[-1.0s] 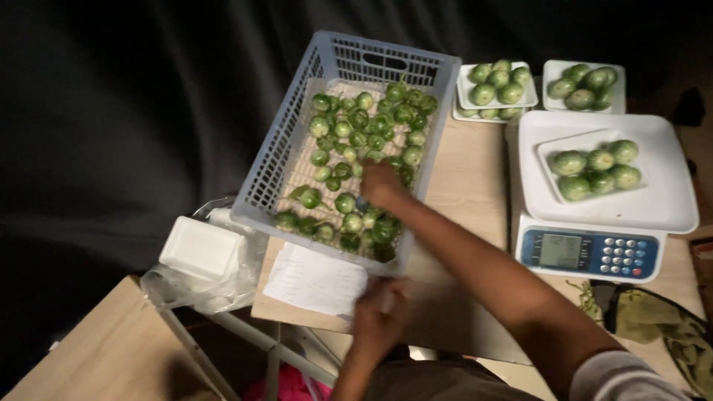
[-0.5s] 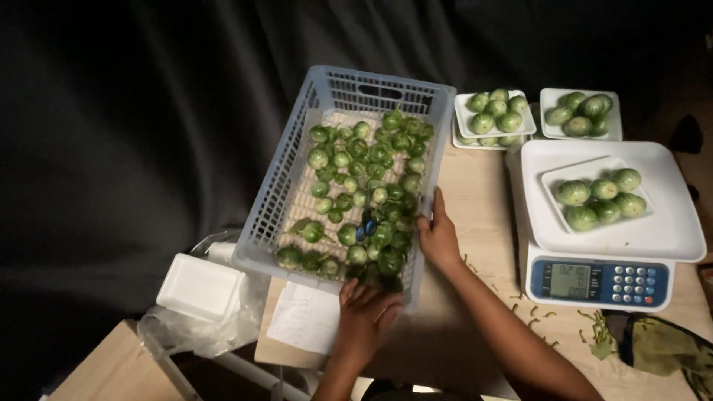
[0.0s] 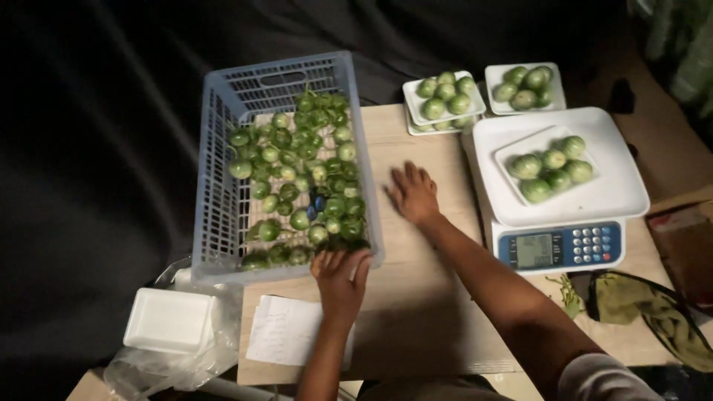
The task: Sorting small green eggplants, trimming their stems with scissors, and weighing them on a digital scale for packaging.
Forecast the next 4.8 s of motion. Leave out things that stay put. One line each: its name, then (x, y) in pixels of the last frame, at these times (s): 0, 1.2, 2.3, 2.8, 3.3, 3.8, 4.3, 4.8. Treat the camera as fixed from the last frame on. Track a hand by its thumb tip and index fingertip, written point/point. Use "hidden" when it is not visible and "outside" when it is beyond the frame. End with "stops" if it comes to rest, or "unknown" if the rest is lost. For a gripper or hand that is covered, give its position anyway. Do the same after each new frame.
blue plastic basket of green eggplants: (289, 173) (273, 175) stops
olive green cloth with black trim: (649, 311) (625, 306) (651, 259) (668, 309) (477, 280) (444, 263) stops
pile of green stem trimmings: (569, 296) (569, 296) (611, 289) (594, 292) (580, 295) (580, 295) (598, 307) hidden
left hand: (370, 261)/(369, 255) (532, 331)/(508, 281) (640, 329)/(652, 310) (667, 345)/(623, 289) (454, 286)/(434, 269) (575, 353)/(533, 294) (607, 323)/(595, 274) (630, 322)/(635, 288)
right hand: (391, 190)/(394, 171) (605, 306)/(619, 289) (626, 236)/(614, 215) (655, 297)/(642, 270) (601, 227)/(603, 223) (625, 293)/(633, 267) (624, 312)/(614, 289) (684, 376)/(665, 364)

